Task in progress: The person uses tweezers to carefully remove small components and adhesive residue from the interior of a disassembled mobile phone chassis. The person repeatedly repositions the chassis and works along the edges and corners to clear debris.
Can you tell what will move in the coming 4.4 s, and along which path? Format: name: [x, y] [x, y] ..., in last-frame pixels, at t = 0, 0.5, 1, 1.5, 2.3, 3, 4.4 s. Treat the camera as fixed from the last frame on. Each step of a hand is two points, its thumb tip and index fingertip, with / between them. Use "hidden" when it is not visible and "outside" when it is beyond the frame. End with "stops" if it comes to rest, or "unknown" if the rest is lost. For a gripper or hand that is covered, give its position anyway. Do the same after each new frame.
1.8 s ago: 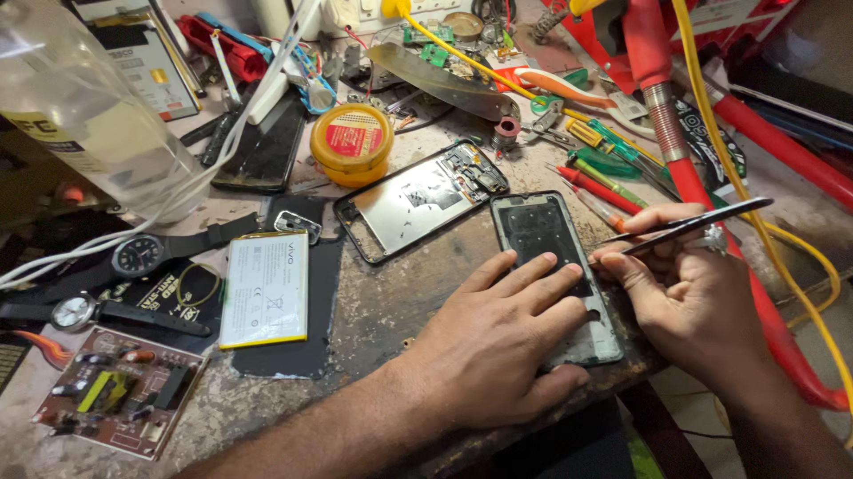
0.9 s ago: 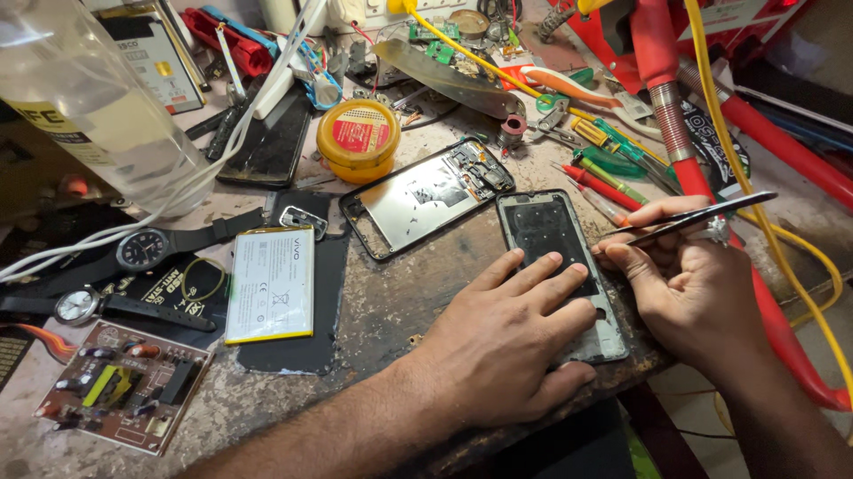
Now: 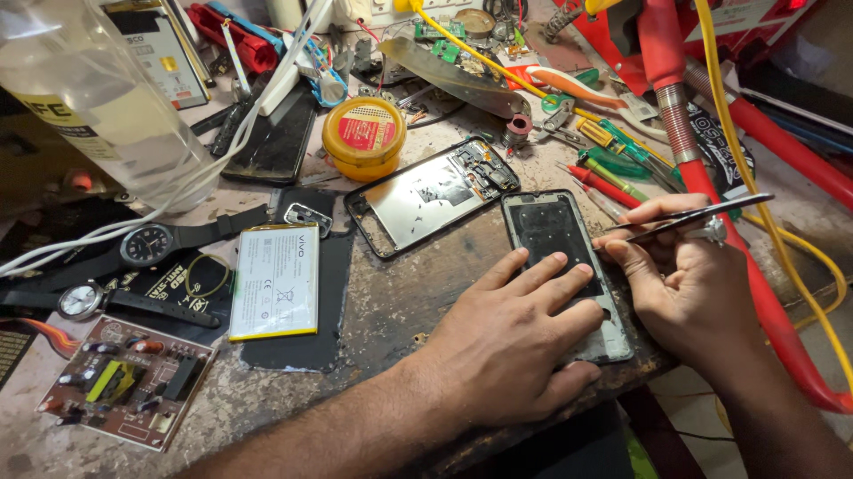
long metal tweezers: [685, 217] [666, 201] [653, 164] [652, 182] [637, 135] [737, 261] [800, 339]
left hand: [591, 380]/[588, 314] [586, 381]/[588, 314] [591, 380]/[591, 313] [588, 380]/[594, 310] [589, 382]/[592, 312] [578, 390]/[575, 306] [598, 376]/[572, 301]
right hand: [618, 245]/[630, 221] [603, 223]/[621, 207] [588, 194]/[610, 171] [600, 208]/[616, 185] [578, 176]/[598, 153] [649, 287]/[676, 260] [683, 326]/[730, 304]

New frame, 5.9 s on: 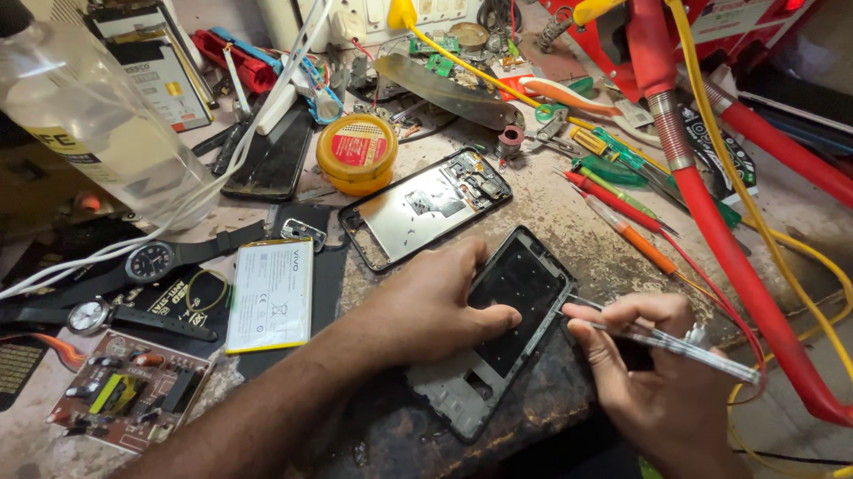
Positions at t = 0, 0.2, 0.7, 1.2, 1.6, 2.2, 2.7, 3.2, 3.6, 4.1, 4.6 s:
long metal tweezers: [662, 342] [672, 306] [643, 364] [657, 329] [663, 323] [648, 445] [680, 279] [656, 396] [675, 361] [664, 344] [652, 419]
left hand: [512, 325]/[483, 286] [517, 323]/[487, 275] stops
right hand: [582, 329]/[618, 316] [591, 291]/[627, 280] [561, 341]/[603, 315] [570, 331]/[608, 315] [578, 330]/[610, 309] [544, 382]/[557, 370] [613, 281]/[616, 269] [573, 383]/[582, 365] [596, 337]/[610, 323] [589, 326]/[597, 311] [573, 386]/[583, 369]

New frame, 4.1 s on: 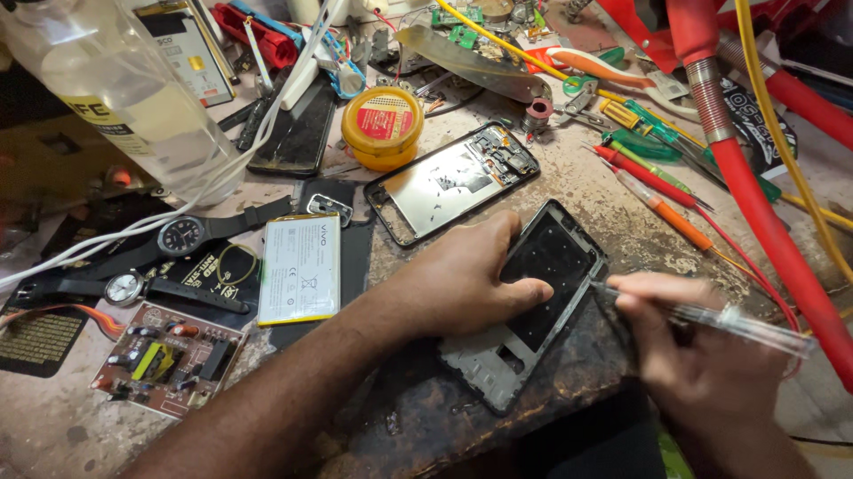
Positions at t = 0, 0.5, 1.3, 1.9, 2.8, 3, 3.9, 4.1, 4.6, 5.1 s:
long metal tweezers: [704, 318] [690, 392] [669, 395] [685, 371] [685, 406] [704, 361] [678, 295] [674, 291] [717, 200] [735, 217]
right hand: [623, 301]/[632, 285] [607, 360]/[618, 343] [594, 355]/[600, 344] [599, 343]/[613, 323] [593, 375]/[618, 358] [604, 343]/[623, 331] [611, 313]/[613, 307] [601, 306]/[606, 304] [627, 234]/[632, 237] [657, 242]/[651, 249]

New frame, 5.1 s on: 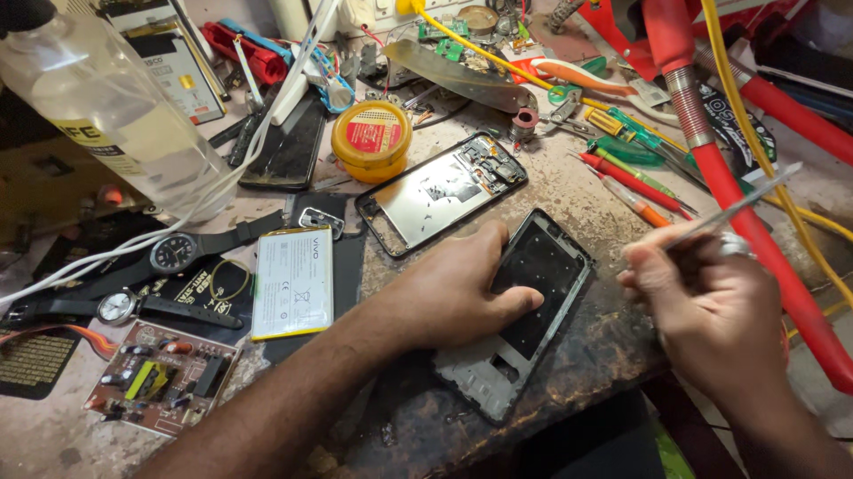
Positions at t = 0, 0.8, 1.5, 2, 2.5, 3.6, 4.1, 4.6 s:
grey and black phone chassis: [514, 314] [513, 314] [517, 315] [507, 323] [517, 306] [467, 212] [461, 230] [483, 287]
long metal tweezers: [714, 221] [654, 312] [654, 310] [766, 333] [757, 336] [733, 232] [706, 224] [749, 284]
left hand: [538, 303]/[501, 260] [537, 303]/[502, 258] [545, 304]/[512, 259] [543, 312]/[502, 264] [573, 358]/[529, 229] [529, 164]/[498, 169] [543, 255]/[483, 171] [549, 347]/[523, 238]
right hand: [641, 247]/[636, 253] [617, 309]/[594, 270] [625, 300]/[621, 284] [676, 320]/[684, 301] [649, 328]/[690, 297] [630, 255]/[643, 230] [626, 228]/[646, 197] [638, 286]/[675, 254]

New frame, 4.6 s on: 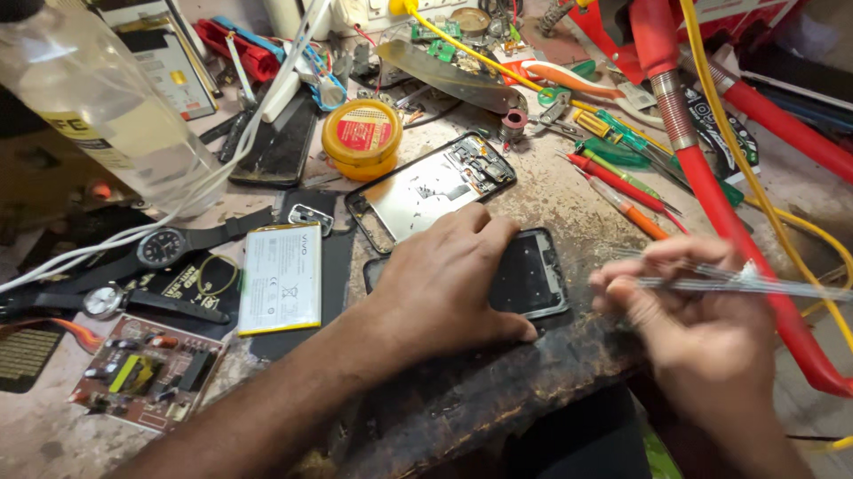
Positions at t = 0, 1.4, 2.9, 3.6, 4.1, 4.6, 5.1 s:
long metal tweezers: [726, 282] [693, 310] [697, 256] [685, 228] [682, 225] [674, 213] [684, 223]
right hand: [621, 284]/[656, 252] [608, 314]/[644, 285] [613, 272]/[646, 243] [603, 260]/[631, 228] [601, 257]/[630, 224] [601, 244]/[624, 216] [597, 255]/[623, 225]

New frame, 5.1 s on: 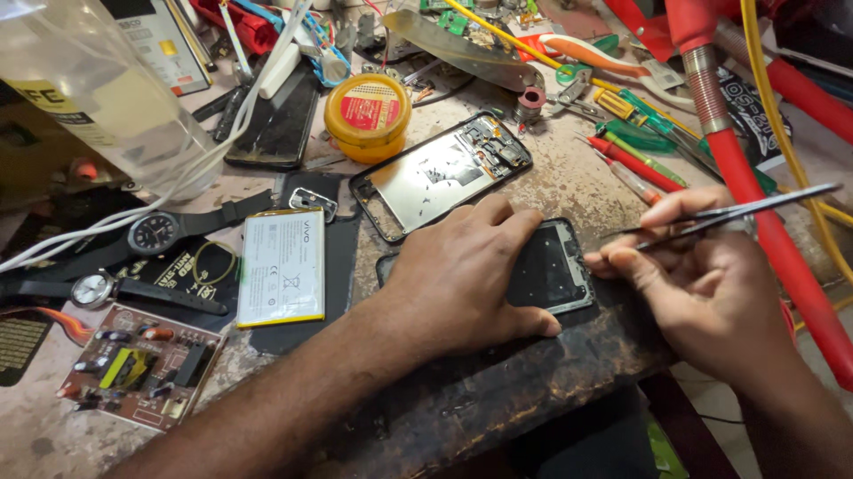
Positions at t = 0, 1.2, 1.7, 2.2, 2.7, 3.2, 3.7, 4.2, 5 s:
long metal tweezers: [720, 214] [708, 205] [709, 210] [711, 234] [720, 235] [717, 223] [718, 241] [703, 245] [710, 258]
right hand: [621, 247]/[651, 215] [626, 250]/[651, 215] [625, 261]/[647, 224] [628, 278]/[652, 243] [634, 279]/[654, 247] [632, 269]/[658, 229] [628, 283]/[646, 250] [610, 282]/[629, 261] [623, 298]/[647, 264]

